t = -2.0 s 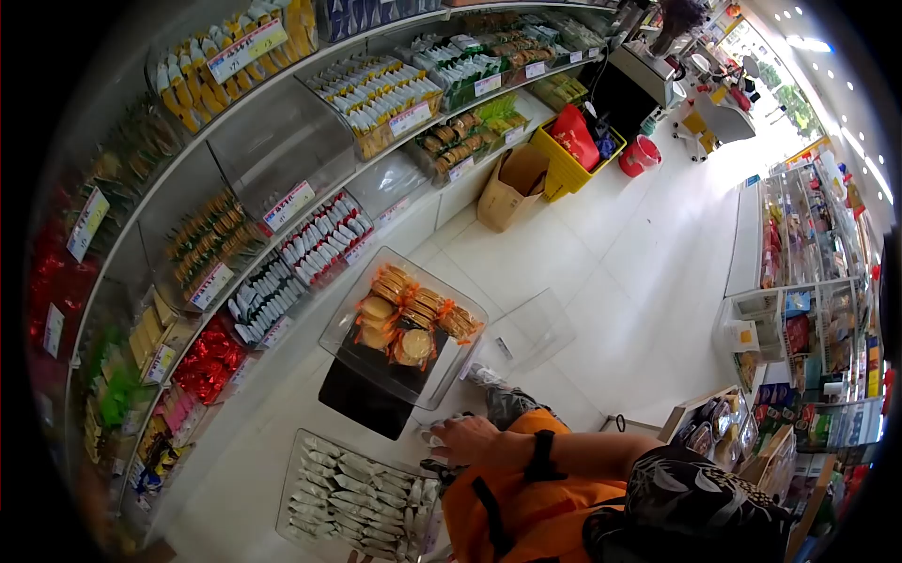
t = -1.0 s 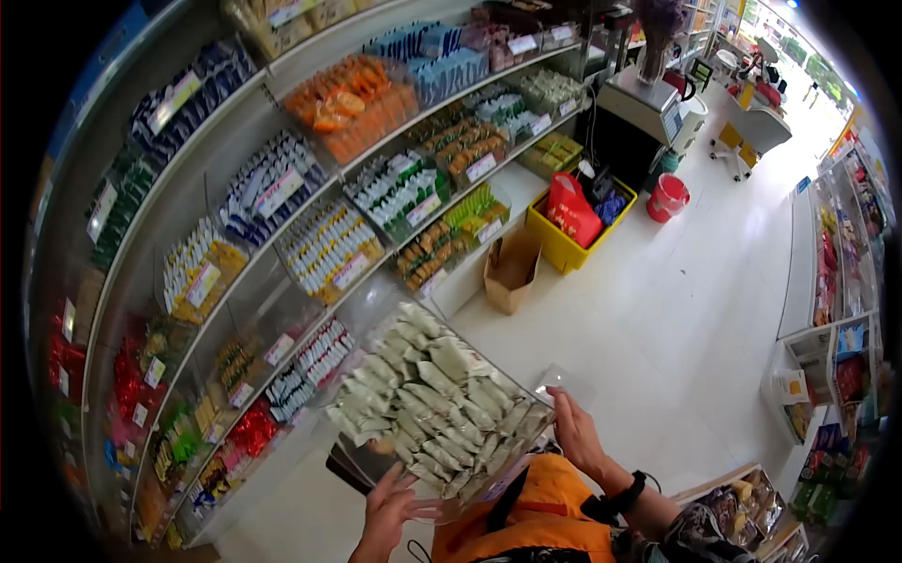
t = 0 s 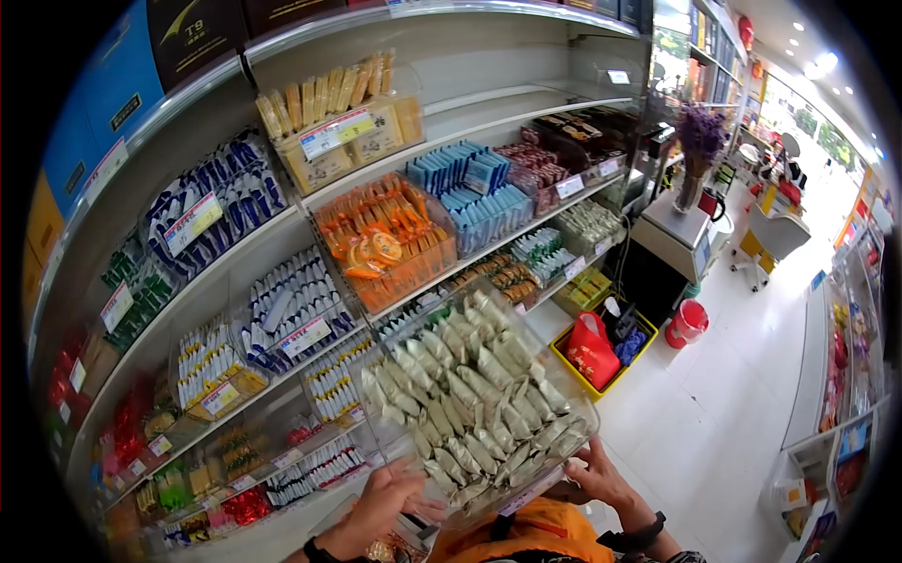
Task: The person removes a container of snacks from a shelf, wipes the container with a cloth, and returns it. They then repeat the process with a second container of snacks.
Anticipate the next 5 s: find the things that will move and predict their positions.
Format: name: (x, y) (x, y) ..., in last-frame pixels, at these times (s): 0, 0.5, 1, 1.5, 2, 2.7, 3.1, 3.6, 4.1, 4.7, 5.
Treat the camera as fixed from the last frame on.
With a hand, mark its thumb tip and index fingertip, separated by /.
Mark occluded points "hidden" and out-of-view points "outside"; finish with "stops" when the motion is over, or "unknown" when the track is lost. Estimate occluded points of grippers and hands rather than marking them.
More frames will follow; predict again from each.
clear bin of pale green snack packets: (476, 401) (536, 254) (574, 108) (512, 96) (502, 125) (634, 242) (633, 300) (576, 340) (568, 328) (545, 327) (553, 319)
grey cloth: hidden hidden (667, 215) (586, 172) (596, 191) (658, 306) (678, 360) (620, 369) hidden hidden hidden
left hand: (421, 484)/(412, 462) (487, 309)/(464, 308) (521, 86)/(514, 96) (478, 64)/(476, 67) (481, 73)/(462, 80) (636, 182)/(610, 179) (616, 300)/(601, 295) (567, 339)/(566, 341) (556, 328)/(550, 331) (519, 320)/(514, 321) (551, 320)/(542, 310)
right hand: (565, 466)/(578, 428) (641, 308)/(649, 269) (651, 140)/(649, 126) (572, 108)/(569, 103) (585, 119)/(581, 111) (707, 262)/(713, 252) (684, 331)/(690, 326) (620, 352)/(627, 348) (601, 344)/(603, 335) (567, 325)/(568, 317) (562, 348)/(564, 343)

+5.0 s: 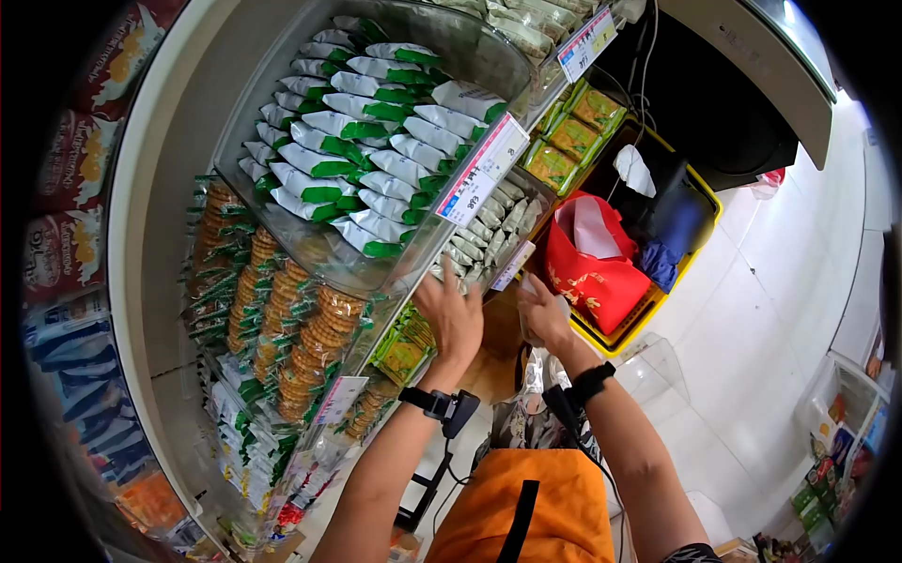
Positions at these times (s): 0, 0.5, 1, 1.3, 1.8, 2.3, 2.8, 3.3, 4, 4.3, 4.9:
clear bin of pale green snack packets: (490, 236) (467, 225) stops
empty clear plastic bin: (648, 373) (648, 373) (648, 373) (650, 383) (685, 418) (776, 535) hidden outside outside hidden hidden
grey cloth: hidden hidden (616, 441) (617, 457) (640, 489) outside outside hidden outside outside outside
left hand: (473, 279)/(445, 259) (530, 339)/(542, 319) (602, 388)/(603, 377) (611, 366)/(608, 356) (621, 409)/(616, 409) outside/(661, 549) unknown
right hand: (522, 303)/(530, 276) (592, 408)/(586, 409) (621, 453)/(617, 449) (622, 472)/(618, 469) (664, 490)/(657, 485) outside/(736, 549) unknown

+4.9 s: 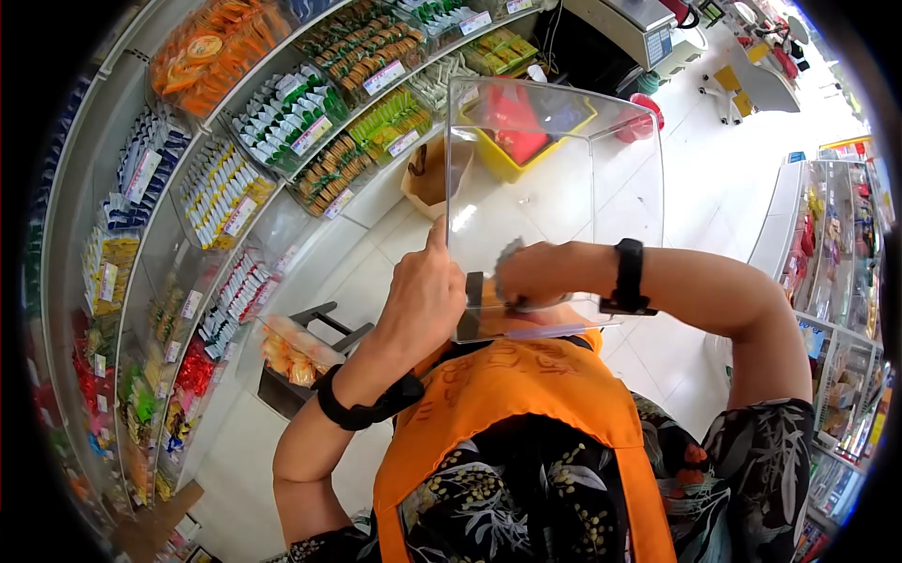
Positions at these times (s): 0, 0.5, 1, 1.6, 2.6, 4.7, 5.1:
empty clear plastic bin: (554, 208) (546, 202) (526, 211) (502, 190) (292, 403) hidden (271, 411)
grey cloth: (509, 270) (455, 257) (463, 150) (526, 271) (327, 260) hidden hidden
left hand: (447, 265)/(445, 222) (440, 269)/(429, 225) (431, 275)/(419, 233) (418, 267)/(393, 224) (331, 467)/(317, 458) unknown
right hand: (531, 302)/(521, 301) (477, 313)/(457, 310) (492, 166)/(486, 154) (542, 274)/(532, 258) (256, 199)/(285, 238) unknown

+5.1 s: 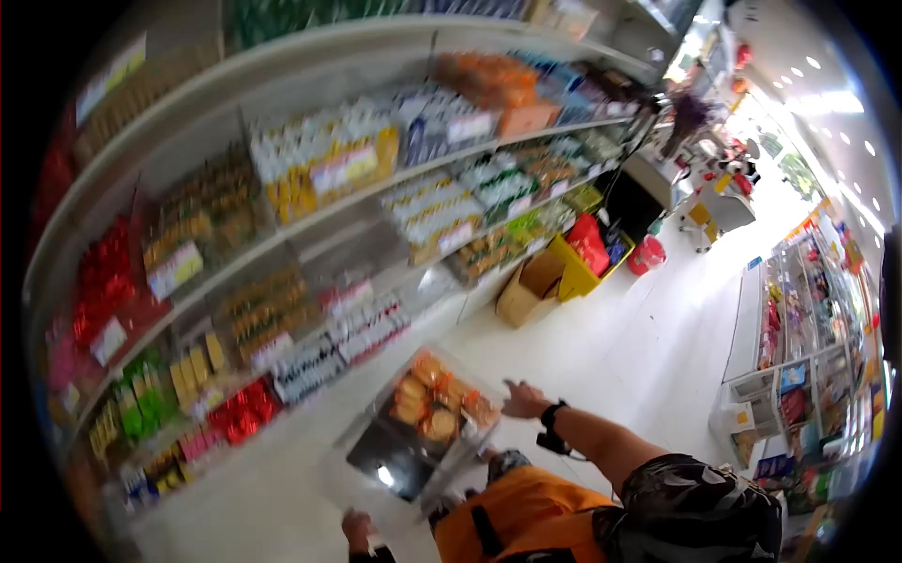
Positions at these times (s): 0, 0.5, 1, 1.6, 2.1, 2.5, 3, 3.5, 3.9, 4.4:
grey cloth: hidden hidden (499, 405) (508, 405) (535, 429) (539, 450) (483, 445) (449, 439) (476, 433) (511, 492)
orange-edged round biscuit packets: (440, 425) (440, 425) (440, 425) (440, 425) (440, 425) (440, 425) (433, 427) (413, 412) (430, 403) (465, 462)
left hand: (359, 511)/(354, 507) (353, 506)/(340, 503) (348, 501)/(339, 494) (350, 507)/(335, 502) outside outside outside (451, 497)/(449, 491) (449, 491)/(447, 484) (479, 497)/(467, 487)
right hand: (503, 407)/(505, 381) (486, 395)/(484, 374) (486, 394)/(485, 393) (490, 400)/(490, 394) (520, 425)/(513, 415) (525, 447)/(517, 440) (462, 451)/(457, 437) (436, 445)/(432, 425) (458, 433)/(450, 416) (495, 483)/(484, 467)

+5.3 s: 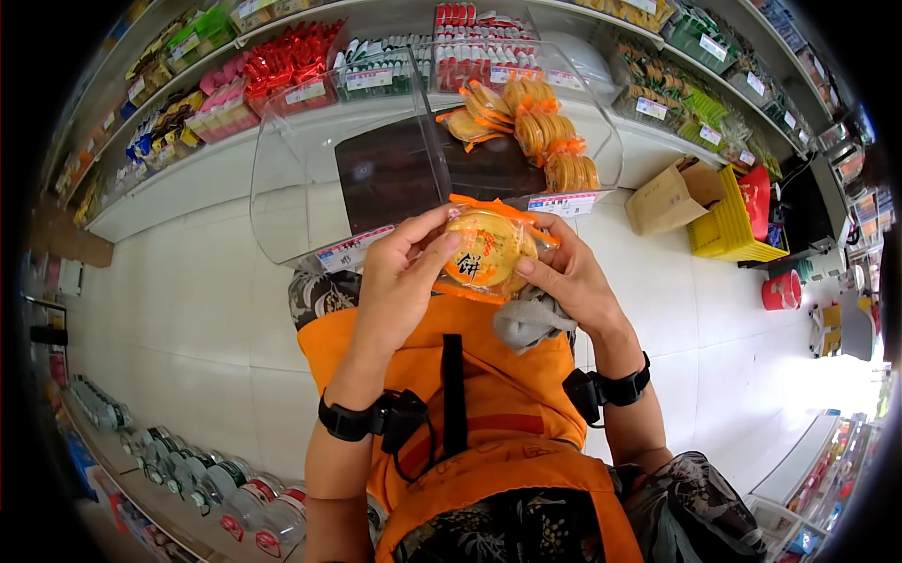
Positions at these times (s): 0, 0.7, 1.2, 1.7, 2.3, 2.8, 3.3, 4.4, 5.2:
grey cloth: (530, 321) (487, 333) (498, 330) (500, 332) (535, 303) (520, 322) (522, 320) (523, 176) (511, 212)
orange-edged round biscuit packets: (485, 251) (484, 227) (486, 228) (487, 236) (496, 220) (477, 222) (482, 229) (330, 128) (314, 136)
left hand: (459, 237)/(458, 210) (461, 230)/(452, 201) (461, 216)/(459, 195) (464, 221)/(461, 195) (436, 223)/(446, 203) (431, 224)/(412, 186) (431, 227)/(418, 203) (327, 121)/(337, 121) (316, 130)/(298, 129)
right hand: (518, 258)/(517, 222) (520, 250)/(506, 235) (509, 263)/(502, 253) (521, 255)/(504, 239) (577, 234)/(554, 227) (552, 247)/(533, 233) (541, 249)/(525, 239) (459, 129)/(456, 113) (437, 234)/(445, 224)

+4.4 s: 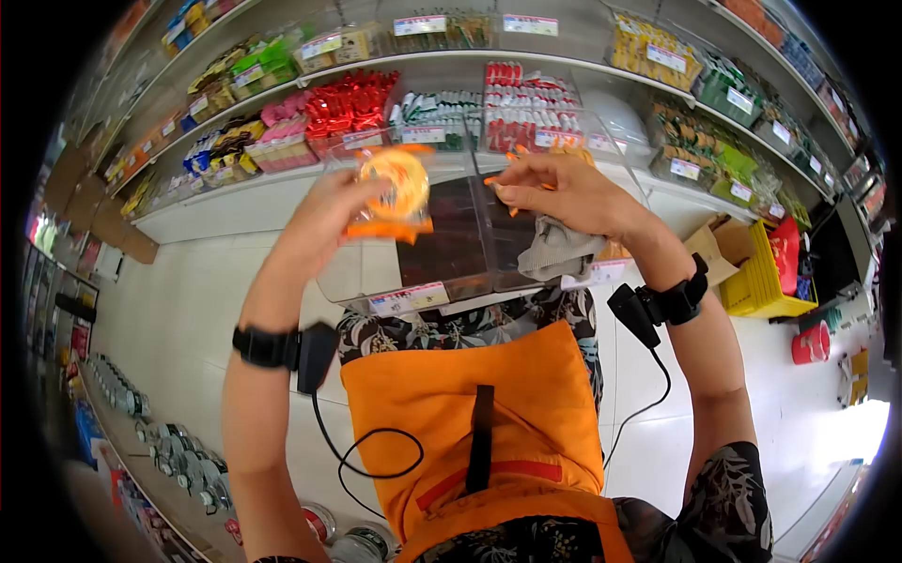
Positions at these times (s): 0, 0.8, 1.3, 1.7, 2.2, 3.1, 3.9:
grey cloth: (558, 249) (548, 278) (570, 275) (595, 272) (624, 279) (645, 285) (596, 362)
orange-edged round biscuit packets: (392, 189) (370, 186) (371, 207) (389, 207) (374, 204) stops
stack of orange-edged round biscuit packets: (607, 238) (607, 238) (607, 238) (604, 238) (601, 237) (596, 221) (527, 266)
left hand: (393, 188)/(399, 185) (373, 181)/(357, 177) (367, 194)/(359, 176) (410, 175)/(394, 156) (478, 227)/(469, 207) (495, 264)/(487, 245) (515, 290)/(490, 246)
right hand: (506, 206)/(503, 188) (481, 293)/(488, 285) (488, 296)/(489, 288) (576, 224)/(585, 214) (591, 250)/(611, 237) (612, 227)/(619, 202) (563, 307)/(559, 256)

